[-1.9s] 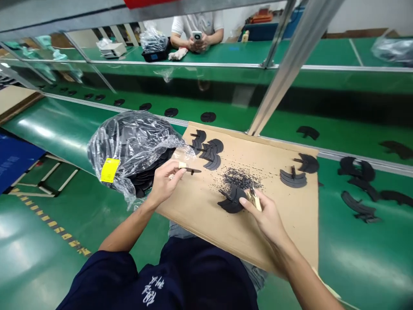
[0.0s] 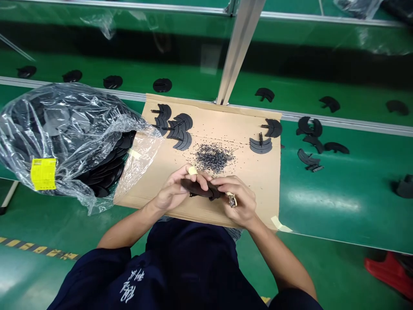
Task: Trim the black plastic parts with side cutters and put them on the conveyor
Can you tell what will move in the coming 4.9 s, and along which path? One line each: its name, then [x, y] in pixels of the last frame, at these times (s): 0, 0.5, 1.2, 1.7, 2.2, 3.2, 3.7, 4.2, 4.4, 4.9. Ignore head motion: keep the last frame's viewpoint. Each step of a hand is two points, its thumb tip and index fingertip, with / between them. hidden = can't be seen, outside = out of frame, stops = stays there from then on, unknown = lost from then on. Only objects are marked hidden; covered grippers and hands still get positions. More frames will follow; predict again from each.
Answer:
side cutters with cream handles: [231, 199] [213, 222] [231, 182] [228, 181] [227, 183] [224, 193] [219, 194] [225, 196] stops
black crescent plastic part with stem: [212, 192] [210, 192] [216, 180] [212, 178] [213, 178] [207, 187] [204, 190] [209, 190] stops
black rounded plastic plate: [193, 186] [198, 184] [196, 173] [200, 176] [201, 177] [197, 186] [194, 189] [197, 187] stops
left hand: [191, 182]/[192, 180] [201, 185]/[206, 175] [196, 176]/[197, 161] [200, 176]/[204, 158] [204, 177]/[207, 158] [206, 191]/[210, 177] [208, 195]/[214, 177] [206, 193]/[211, 178] [206, 192]/[213, 180] [204, 192]/[212, 183]
right hand: [220, 191]/[217, 191] [215, 202]/[209, 208] [215, 178]/[218, 181] [213, 176]/[213, 177] [211, 179]/[210, 172] [212, 188]/[206, 185] [207, 190]/[205, 189] [213, 191]/[209, 189] stops

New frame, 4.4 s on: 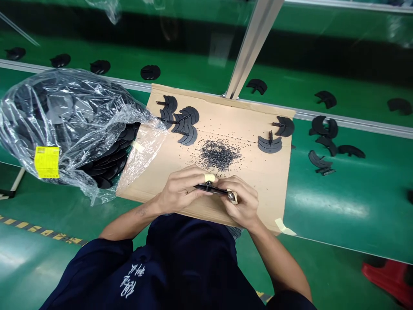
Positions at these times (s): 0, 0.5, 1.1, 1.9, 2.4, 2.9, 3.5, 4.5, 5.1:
side cutters with cream handles: [232, 196] [229, 198] [231, 196] [235, 202] [234, 200] [236, 205] [234, 207] [226, 173] [227, 165]
black crescent plastic part with stem: [216, 190] [215, 192] [215, 191] [209, 208] [209, 208] [211, 208] [211, 201] [215, 171] [217, 166]
black rounded plastic plate: [203, 187] [203, 187] [201, 190] [195, 200] [194, 202] [202, 208] [202, 202] [206, 170] [209, 166]
left hand: [212, 191]/[220, 179] [210, 191]/[219, 182] [213, 194]/[218, 184] [216, 202]/[215, 201] [215, 199]/[215, 198] [220, 199]/[219, 200] [213, 192]/[217, 194] [219, 177]/[218, 168] [220, 170]/[224, 161]
right hand: [219, 190]/[215, 188] [217, 192]/[212, 189] [214, 191]/[216, 188] [217, 197]/[219, 198] [216, 203]/[217, 200] [220, 200]/[218, 200] [223, 198]/[216, 197] [231, 167]/[224, 168] [239, 160]/[233, 164]

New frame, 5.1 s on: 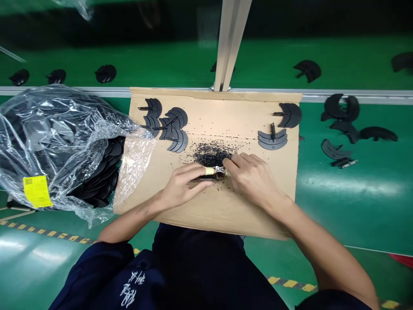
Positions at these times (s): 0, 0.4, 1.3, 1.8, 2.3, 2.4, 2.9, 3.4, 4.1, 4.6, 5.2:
side cutters with cream handles: [222, 171] [241, 175] [224, 193] [231, 210] [224, 184] [224, 183] [228, 173] [236, 170] [240, 178] [274, 169] [274, 175]
black crescent plastic part with stem: [208, 177] [212, 172] [207, 180] [209, 189] [211, 192] [211, 191] [213, 185] [212, 177] [207, 177] [152, 63] [109, 73]
black rounded plastic plate: [199, 177] [200, 173] [198, 179] [200, 187] [199, 188] [199, 188] [201, 184] [200, 176] [198, 175] [148, 67] [106, 74]
black crescent plastic part with stem: [214, 67] [214, 67] [214, 67] [214, 67] [214, 67] [214, 67] [214, 67] [214, 67] [214, 67] [214, 67] [170, 53]
left hand: [212, 181]/[216, 170] [209, 174]/[214, 164] [203, 180]/[208, 170] [196, 179]/[211, 176] [203, 183]/[212, 180] [203, 183]/[212, 179] [203, 180]/[212, 175] [206, 174]/[211, 169] [208, 160]/[209, 160] [150, 58]/[152, 56] [190, 73]/[191, 70]
right hand: [235, 165]/[229, 169] [237, 173]/[233, 169] [229, 180]/[217, 180] [224, 194]/[215, 194] [225, 176]/[217, 174] [226, 175]/[219, 174] [237, 168]/[228, 172] [238, 170]/[234, 171] [234, 172]/[228, 167] [270, 162]/[262, 153] [264, 166]/[254, 162]

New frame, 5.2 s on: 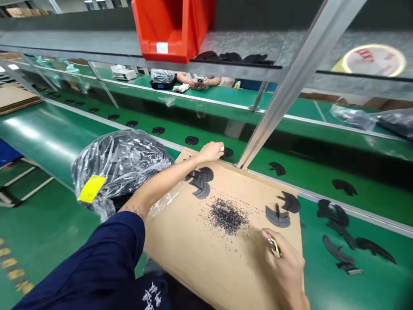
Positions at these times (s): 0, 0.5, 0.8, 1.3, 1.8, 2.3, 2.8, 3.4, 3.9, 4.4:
side cutters with cream handles: [274, 246] [225, 256] [245, 251] [233, 246] [236, 248] [234, 250] [234, 254] [234, 266] [235, 274] [232, 277]
black crescent plastic part with stem: [226, 153] [213, 241] [228, 245] [214, 243] [217, 242] [217, 241] [217, 243] [218, 249] [216, 255] [215, 259]
black rounded plastic plate: hidden hidden [156, 182] [201, 224] [206, 233] [206, 234] [205, 236] [204, 243] [203, 248] [203, 250]
left hand: [223, 155]/[223, 153] [172, 202]/[171, 205] [152, 184]/[152, 188] [195, 227]/[192, 221] [206, 229]/[209, 217] [211, 232]/[212, 220] [214, 232]/[208, 235] [213, 249]/[217, 237] [212, 254]/[219, 243] [214, 260]/[218, 251]
right hand: [266, 235]/[258, 229] [214, 247]/[212, 247] [223, 241]/[229, 245] [214, 240]/[216, 240] [216, 239]/[222, 246] [215, 239]/[216, 238] [215, 242]/[217, 244] [222, 251]/[217, 247] [222, 256]/[217, 251] [216, 259]/[213, 255]

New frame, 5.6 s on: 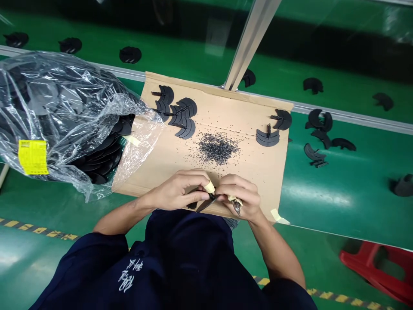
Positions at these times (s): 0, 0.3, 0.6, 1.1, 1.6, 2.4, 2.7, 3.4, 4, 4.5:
side cutters with cream handles: [236, 204] [235, 217] [238, 213] [227, 168] [223, 166] [238, 161] [225, 168] [229, 167] [226, 162] [243, 158]
black crescent plastic part with stem: [206, 203] [208, 204] [212, 191] [214, 165] [217, 160] [224, 152] [225, 155] [224, 167] [222, 161] [223, 158]
black rounded plastic plate: [194, 199] [199, 203] [204, 190] [201, 166] [205, 161] [212, 151] [216, 156] [209, 164] [209, 160] [209, 157]
left hand: [213, 196]/[211, 197] [213, 197]/[212, 196] [203, 196]/[220, 189] [214, 173]/[215, 163] [218, 167]/[218, 159] [219, 153]/[219, 147] [214, 155]/[221, 153] [215, 165]/[219, 160] [214, 163]/[214, 156] [215, 157]/[214, 158]
right hand: [216, 196]/[212, 194] [218, 199]/[211, 194] [220, 193]/[216, 189] [230, 165]/[224, 161] [234, 156]/[227, 162] [229, 159]/[227, 153] [236, 160]/[228, 162] [234, 161]/[226, 156] [240, 159]/[231, 162] [248, 159]/[241, 156]

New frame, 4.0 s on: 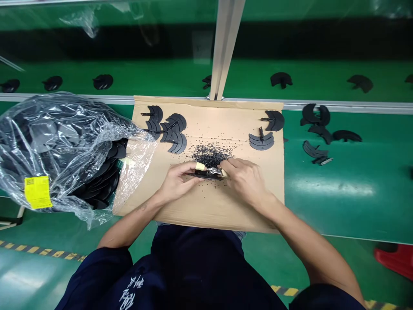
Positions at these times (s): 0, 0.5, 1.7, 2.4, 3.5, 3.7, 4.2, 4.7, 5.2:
side cutters with cream handles: [219, 172] [236, 166] [229, 171] [234, 173] [217, 183] [232, 175] [228, 174] [226, 174] [239, 165]
black crescent plastic part with stem: [209, 175] [211, 170] [215, 162] [166, 87] [137, 81] stops
black rounded plastic plate: [198, 174] [199, 170] [206, 163] [162, 89] [133, 83] stops
black crescent plastic part with stem: [207, 82] [207, 82] [207, 82] [207, 82] [211, 169] [220, 159] [218, 158] [216, 161] [223, 164]
black rounded plastic plate: hidden hidden hidden hidden hidden hidden [124, 146] [143, 152] [146, 155]
left hand: [204, 177]/[204, 169] [205, 170]/[206, 170] [202, 157]/[206, 163] [165, 77]/[167, 77] [159, 165]/[160, 171] [118, 156]/[119, 154] [120, 134]/[112, 126] [136, 160]/[133, 153] [141, 155]/[145, 157]
right hand: [233, 168]/[224, 171] [241, 166]/[234, 164] [227, 167]/[222, 162] [233, 167]/[230, 172] [208, 179]/[204, 181] [217, 169]/[216, 170] [214, 170]/[214, 170] [213, 170]/[212, 169] [218, 165]/[221, 161]

